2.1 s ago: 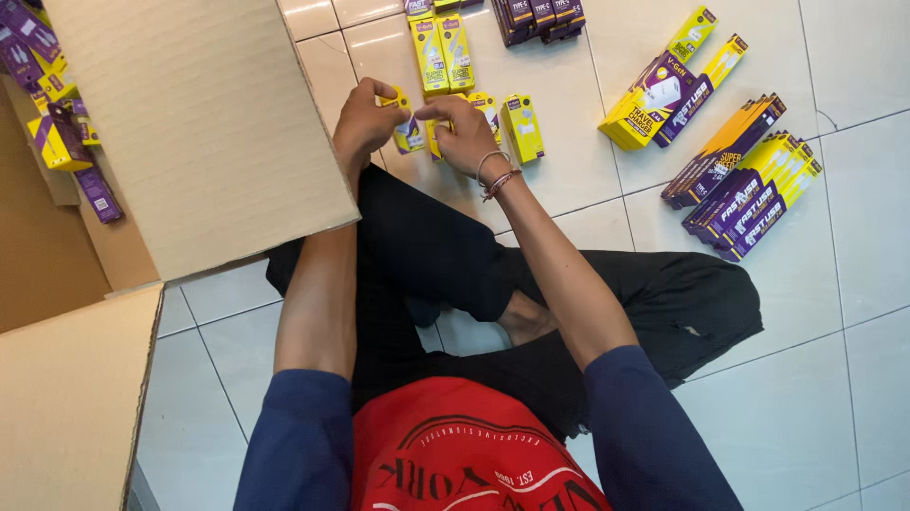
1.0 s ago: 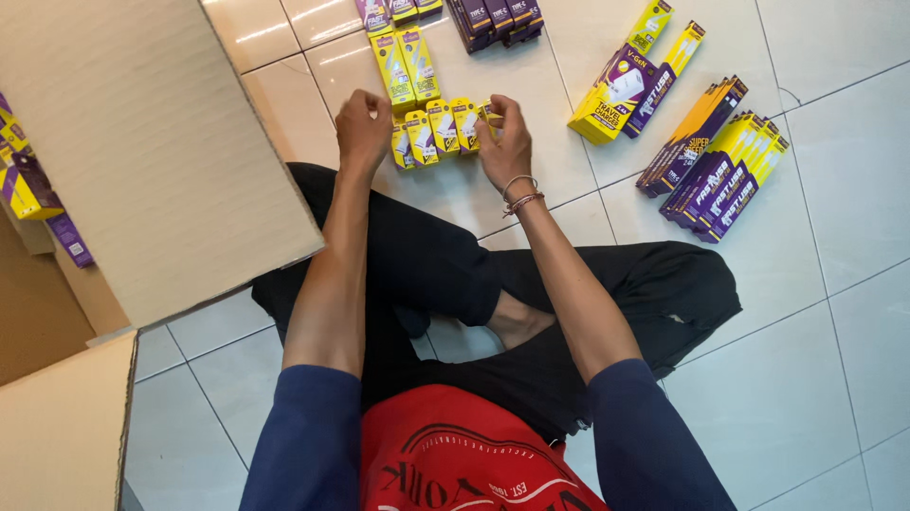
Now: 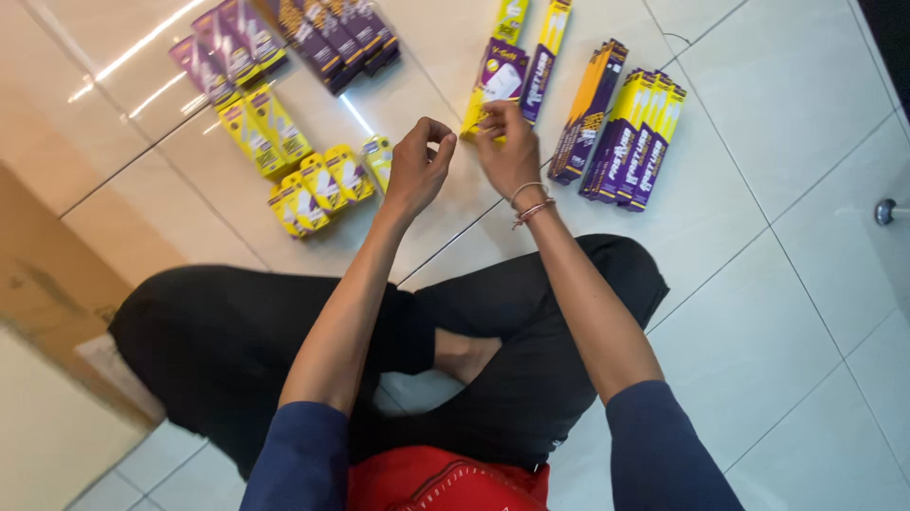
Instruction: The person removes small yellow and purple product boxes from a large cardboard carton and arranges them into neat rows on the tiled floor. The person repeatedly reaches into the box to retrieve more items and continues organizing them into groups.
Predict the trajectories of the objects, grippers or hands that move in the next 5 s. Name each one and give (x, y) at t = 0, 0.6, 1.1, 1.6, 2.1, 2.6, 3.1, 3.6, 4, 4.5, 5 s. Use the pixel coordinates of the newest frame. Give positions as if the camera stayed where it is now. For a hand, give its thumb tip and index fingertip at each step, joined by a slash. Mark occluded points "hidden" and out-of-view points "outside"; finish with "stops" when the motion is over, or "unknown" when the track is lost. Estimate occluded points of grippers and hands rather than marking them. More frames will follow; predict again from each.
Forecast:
stack of travel charger boxes: (493, 89) (436, 101) stops
yellow V-Gen cable box: (510, 18) (510, 18) (507, 11) outside (249, 64) (219, 103) (264, 65) (274, 111) (269, 112) (277, 118) (277, 118)
left hand: (458, 136)/(455, 138) (465, 111)/(425, 113) outside (346, 46)/(335, 17) (151, 102)/(133, 80) (194, 162)/(179, 143) (195, 162)/(180, 141) (237, 168)/(223, 147) (224, 153)/(212, 129) (342, 87)/(342, 100) (525, 104)/(526, 94)
right hand: (479, 132)/(482, 104) (449, 128)/(449, 98) (471, 12)/outside (349, 22)/outside (254, 104)/(259, 64) (210, 139)/(223, 100) (247, 106)/(271, 75) (270, 151)/(293, 112) (268, 138)/(294, 121) (396, 108)/(398, 104) (520, 124)/(539, 74)

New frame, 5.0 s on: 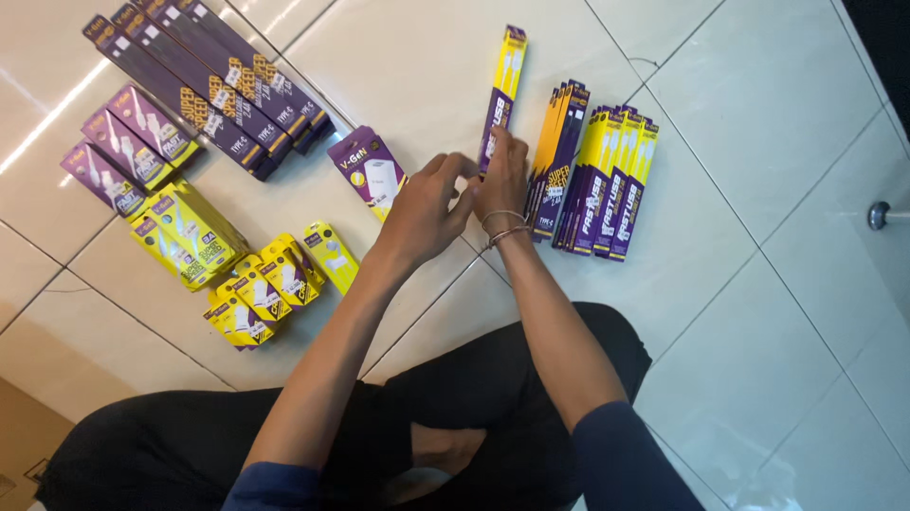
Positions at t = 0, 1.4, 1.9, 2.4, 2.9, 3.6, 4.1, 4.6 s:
long yellow-purple Fast USB box: (500, 102) (284, 34) stops
stack of long orange-purple cable boxes: (557, 159) (557, 159) (553, 161) (508, 112) outside (334, 8) stops
bundle of long Fast USB boxes: (610, 182) (610, 182) (610, 182) (610, 182) (610, 182) (610, 182) (610, 182) (590, 174)
left hand: (477, 197)/(477, 183) (461, 153)/(463, 140) (575, 164)/(547, 159) (538, 125)/(505, 114) outside (509, 122)/(475, 80) (607, 203)/(584, 187) (605, 188)/(591, 172)
right hand: (480, 188)/(494, 134) (504, 170)/(493, 148) (557, 202)/(567, 177) (521, 159)/(513, 128) outside (536, 140)/(515, 137) (680, 231)/(665, 213) (631, 201)/(627, 174)

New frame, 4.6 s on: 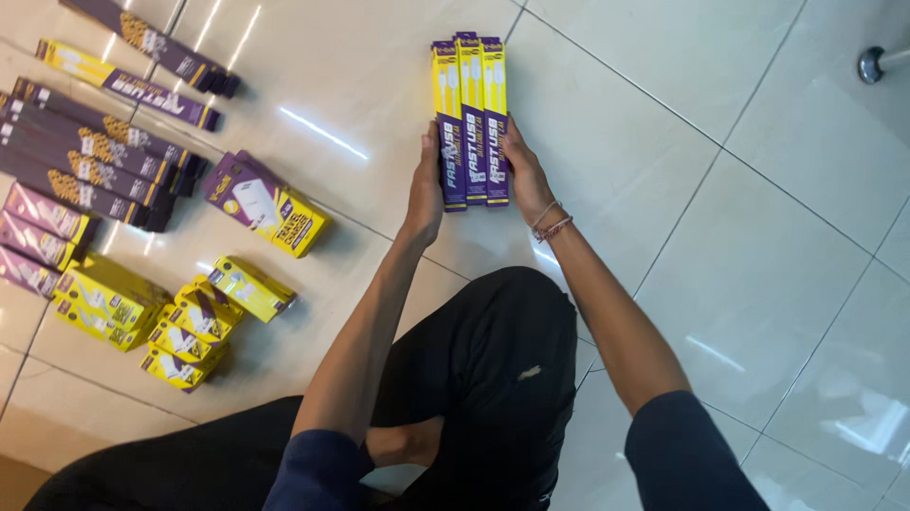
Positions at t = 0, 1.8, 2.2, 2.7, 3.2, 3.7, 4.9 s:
long yellow-purple Fast USB box: (129, 85) (166, 89) (162, 85) (138, 86) (128, 94) (116, 84) hidden
bundle of long Fast USB boxes: (472, 122) (277, 30) (272, 22) outside outside (192, 11) (148, 42)
left hand: (430, 139)/(441, 123) (93, 90)/(101, 78) (143, 94)/(144, 83) (116, 105)/(122, 94) (110, 114)/(111, 109) (103, 112)/(96, 86) (75, 69)/(100, 108)
right hand: (496, 141)/(497, 112) (255, 108)/outside (267, 90)/outside (206, 56)/outside (157, 23)/outside (117, 44)/outside (120, 18)/(169, 30)

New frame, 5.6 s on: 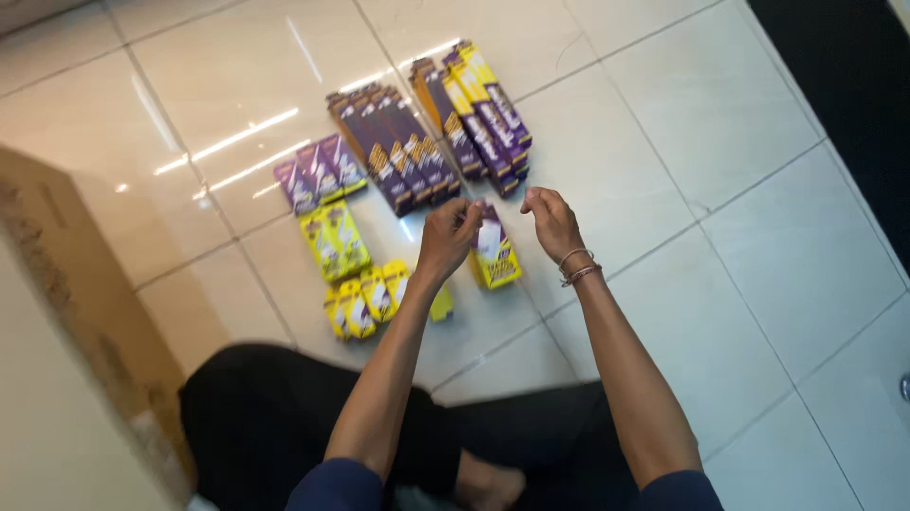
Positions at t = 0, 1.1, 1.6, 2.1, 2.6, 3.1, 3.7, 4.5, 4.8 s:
left hand: (480, 206)/(480, 227) outside outside outside outside outside outside outside outside
right hand: (526, 198)/(519, 213) (87, 457)/(129, 440) outside outside outside outside outside outside outside

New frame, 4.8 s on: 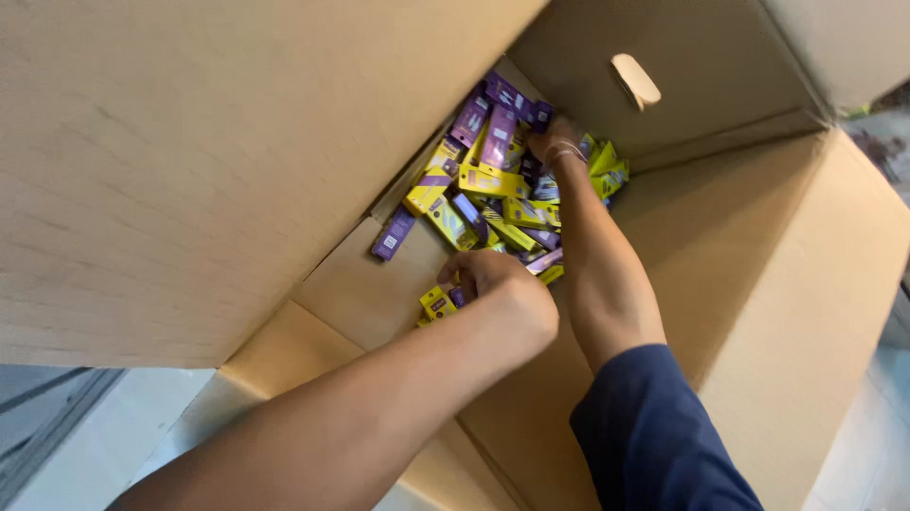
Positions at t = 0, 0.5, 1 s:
long yellow-purple Fast USB box: (444, 299) (508, 232) (579, 159)
long yellow-purple Fast USB box: (536, 139) (589, 171) (639, 242)
left hand: (487, 316)/(491, 331) (473, 339)/(462, 319) (540, 209)/(508, 186)
right hand: (519, 128)/(537, 122) (589, 163)/(619, 123) (678, 213)/(701, 204)

